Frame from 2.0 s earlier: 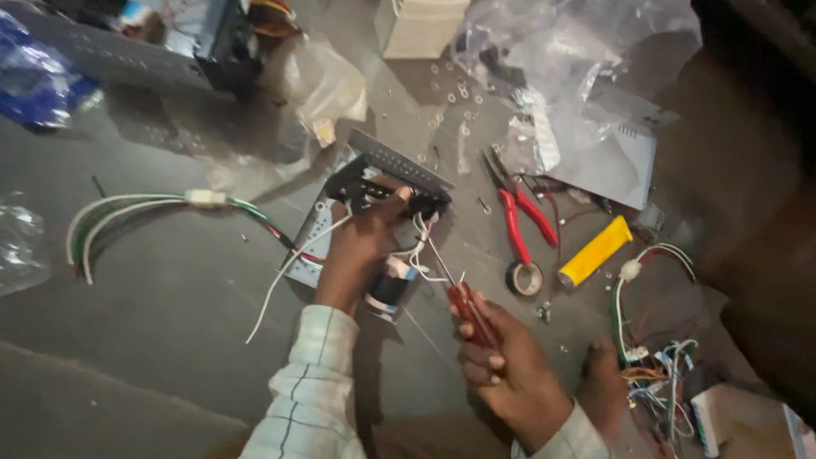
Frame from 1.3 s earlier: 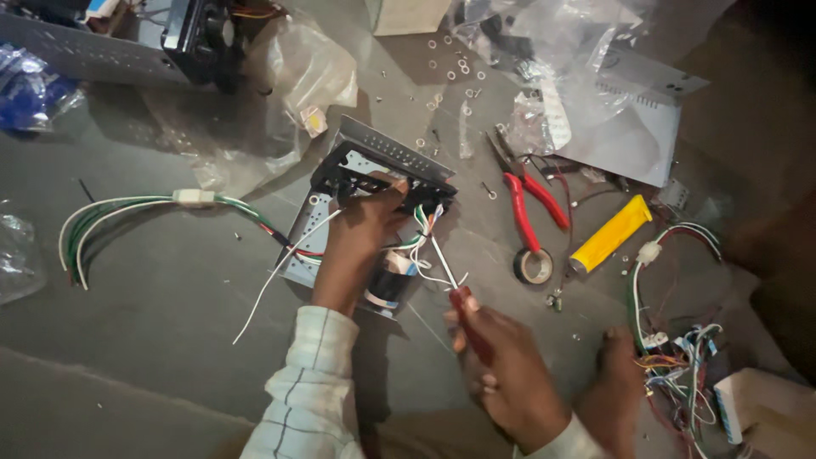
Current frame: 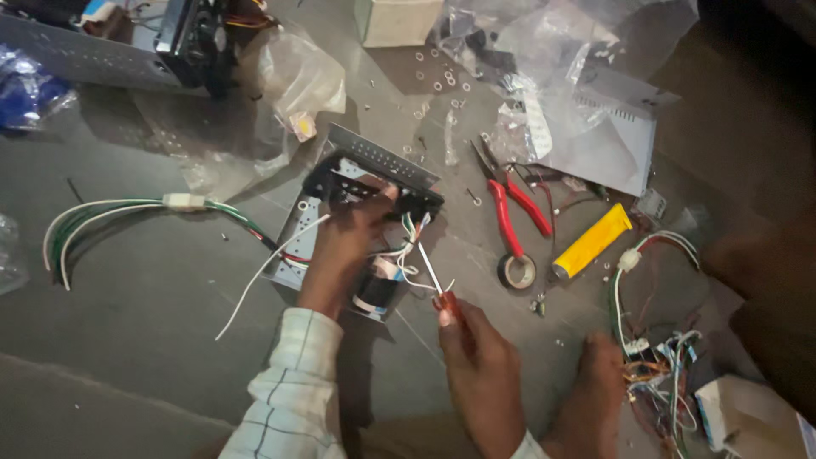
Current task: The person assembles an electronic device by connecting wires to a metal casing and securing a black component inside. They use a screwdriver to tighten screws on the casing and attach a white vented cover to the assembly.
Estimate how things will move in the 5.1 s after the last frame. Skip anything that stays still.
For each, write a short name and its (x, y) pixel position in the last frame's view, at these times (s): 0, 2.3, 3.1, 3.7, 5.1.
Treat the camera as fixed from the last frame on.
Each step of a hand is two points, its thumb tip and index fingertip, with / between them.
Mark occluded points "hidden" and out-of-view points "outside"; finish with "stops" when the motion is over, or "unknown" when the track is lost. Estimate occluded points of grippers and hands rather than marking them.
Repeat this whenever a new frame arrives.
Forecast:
red-handled screwdriver: (444, 298) hidden hidden (479, 321) (479, 321)
black plastic front panel: (374, 189) hidden hidden (457, 260) (437, 256)
black taped transformer with wires: (377, 284) hidden hidden (347, 264) hidden
left hand: (390, 194)/(393, 190) (265, 224)/(269, 210) (184, 140)/(184, 141) (376, 180)/(371, 193) (377, 204)/(386, 204)
right hand: (448, 317)/(453, 301) outside unknown

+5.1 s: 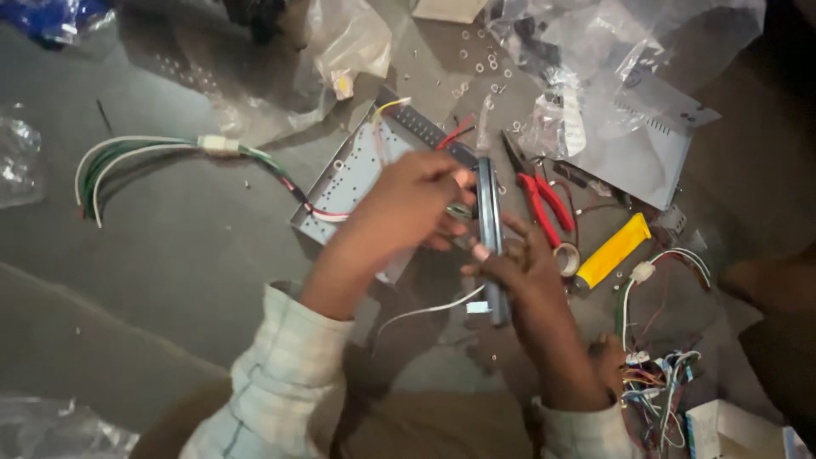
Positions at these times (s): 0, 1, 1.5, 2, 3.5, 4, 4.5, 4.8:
black plastic front panel: (491, 242) (489, 233) (488, 238) (497, 229) (470, 236) (467, 234) (471, 228) (472, 228)
left hand: (462, 180)/(464, 182) (432, 201)/(433, 181) (463, 169)/(432, 157) (434, 156)/(426, 152) (431, 150)/(422, 140) (405, 180)/(408, 172) (405, 138)/(421, 113) (389, 103)/(399, 89)
right hand: (489, 252)/(498, 220) (477, 242)/(495, 207) (492, 247)/(489, 217) (499, 236)/(497, 216) (480, 246)/(484, 214) (476, 254)/(493, 216) (484, 243)/(490, 211) (472, 257)/(478, 201)

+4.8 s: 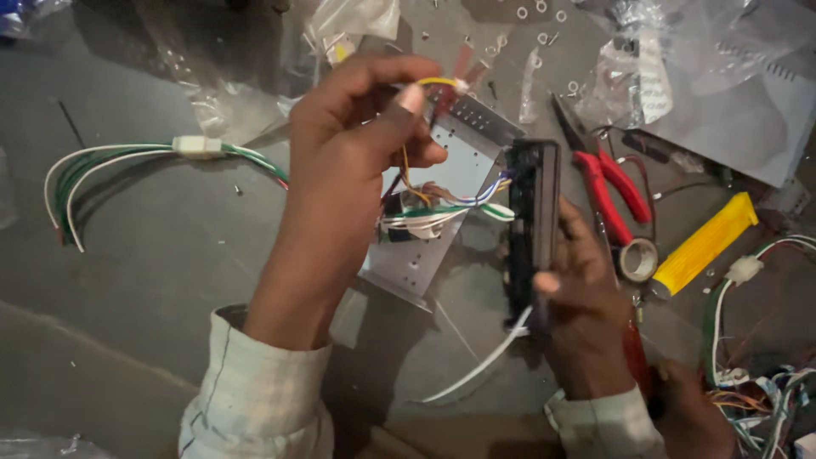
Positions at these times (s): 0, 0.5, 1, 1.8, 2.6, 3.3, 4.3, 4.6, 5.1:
black plastic front panel: (533, 235) (532, 245) (536, 215) (556, 228) (540, 254) (568, 269) (497, 358) (494, 361) (440, 367)
black taped transformer with wires: (411, 217) (416, 205) (422, 193) hidden hidden hidden hidden hidden hidden
left hand: (420, 102)/(433, 78) (417, 164)/(431, 117) (382, 257)/(403, 238) (475, 240)/(469, 192) (449, 244)/(419, 238) (450, 151)/(410, 195) (455, 164)/(420, 201) (461, 171)/(429, 200) (466, 169)/(426, 200)
right hand: (535, 279)/(540, 195) (526, 267)/(520, 224) (526, 226)/(551, 207) (558, 245)/(556, 221) (496, 335)/(529, 321) (603, 285)/(566, 186) (448, 297)/(437, 219) (443, 301)/(425, 227) (412, 321)/(398, 235)

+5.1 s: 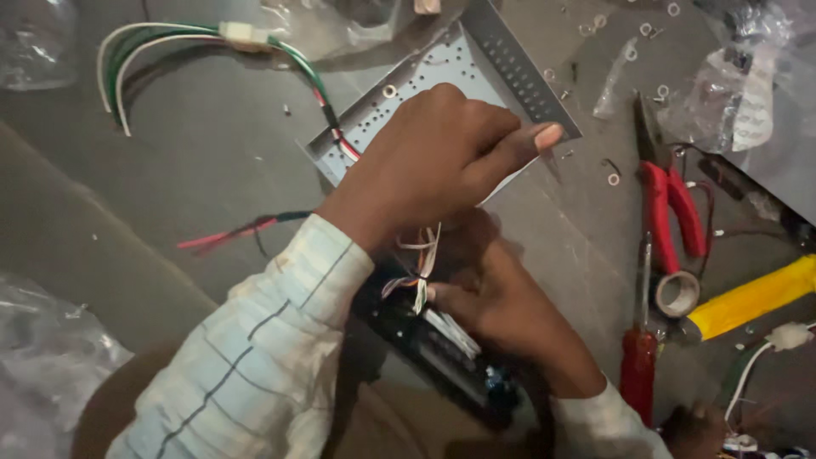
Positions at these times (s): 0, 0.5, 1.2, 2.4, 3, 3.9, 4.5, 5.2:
black plastic front panel: (440, 351) (481, 278) (481, 278) (491, 267) (524, 244) (519, 243) (506, 258) (495, 236)
black taped transformer with wires: hidden hidden hidden (348, 148) (358, 153) (373, 160) (354, 137) (325, 99)
left hand: (547, 140)/(485, 169) (530, 131)/(486, 147) (511, 177)/(483, 156) (482, 212)/(470, 174) (463, 135)/(489, 110) (494, 207)/(520, 175) (462, 81)/(509, 32) (231, 181)/(209, 190)
right hand: (427, 293)/(437, 202) (481, 238)/(477, 177) (501, 242)/(506, 193) (553, 282)/(577, 205) (589, 248)/(600, 180) (599, 215)/(611, 155) (619, 168)/(608, 157) (606, 173)/(595, 178)

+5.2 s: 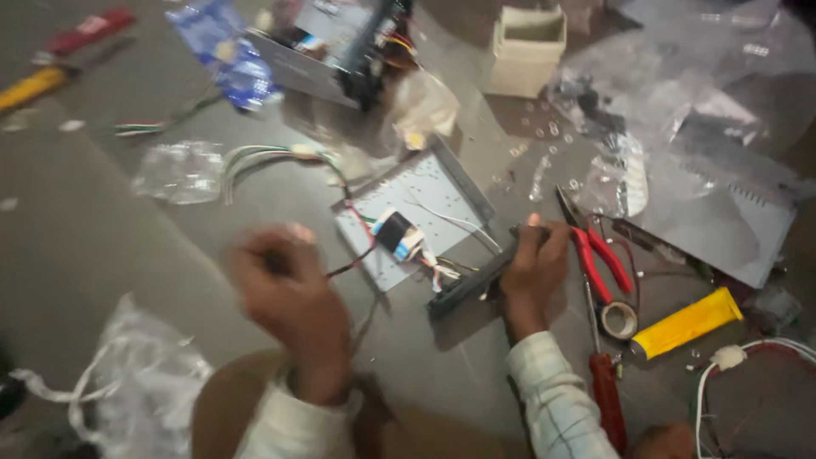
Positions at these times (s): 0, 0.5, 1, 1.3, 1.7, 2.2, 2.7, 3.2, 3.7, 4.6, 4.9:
black plastic front panel: (478, 280) (468, 270) (425, 274) (435, 268) (428, 261) (435, 247) (429, 247) (423, 251) (413, 262) (421, 372) (440, 433)
grey vented metal casing: (414, 214) (414, 214) (402, 197) (391, 197) (394, 197) (392, 187) (388, 187) (390, 190) (389, 195) (407, 218) (419, 262)
black taped transformer with wires: (398, 235) (398, 235) (398, 235) (398, 235) (398, 235) (398, 235) (398, 235) (398, 235) (343, 213) hidden hidden
green and white wire harness: (306, 152) (306, 152) (306, 152) (306, 152) (306, 152) (306, 152) (306, 152) (306, 152) (270, 125) (350, 131) (354, 155)
left hand: (301, 231)/(290, 237) (428, 336)/(368, 296) (377, 304)/(349, 280) (388, 303)/(344, 273) (374, 304)/(350, 278) (369, 302)/(372, 287) (369, 308)/(353, 279) (379, 292)/(343, 273) (365, 283)/(339, 270) (427, 403)/(412, 402) (433, 408)/(420, 406)
right hand: (534, 219)/(536, 227) (536, 220)/(544, 234) (466, 268)/(482, 225) (488, 253)/(491, 223) (479, 242)/(482, 212) (481, 233)/(484, 207) (481, 228)/(479, 200) (479, 230)/(478, 203) (470, 232)/(476, 214) (428, 351)/(431, 333) (448, 335)/(443, 306)

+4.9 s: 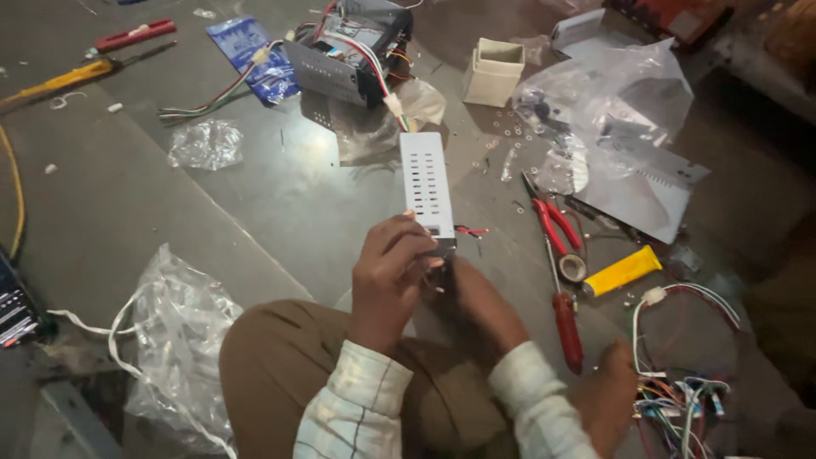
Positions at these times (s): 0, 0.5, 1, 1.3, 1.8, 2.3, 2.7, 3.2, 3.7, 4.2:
black plastic front panel: (440, 261) (447, 251) (450, 255) (438, 261) (436, 258) (444, 263) (437, 270) (435, 282) (414, 229) (418, 216)
grey vented metal casing: (426, 189) (432, 180) (434, 178) (423, 183) (416, 174) (417, 167) (413, 168) (410, 182) (381, 172) (392, 159)
green and white wire harness: (394, 105) (401, 105) (402, 108) (389, 116) (361, 122) (366, 116) (370, 113) (375, 121) (340, 97) (355, 94)
left hand: (435, 261)/(427, 245) (440, 252)/(436, 236) (439, 249)/(436, 231) (425, 249)/(425, 234) (428, 224)/(430, 215) (438, 210)/(439, 208) (431, 208)/(425, 205) (431, 237)/(424, 238) (405, 253)/(405, 223) (405, 236)/(404, 204)
right hand: (444, 279)/(441, 258) (551, 211)/(545, 203) (685, 247)/(678, 238) (787, 272)/(780, 256) outside outside (811, 251)/(802, 222) (594, 131)/(587, 129) (450, 116)/(452, 106) (448, 101)/(456, 98)

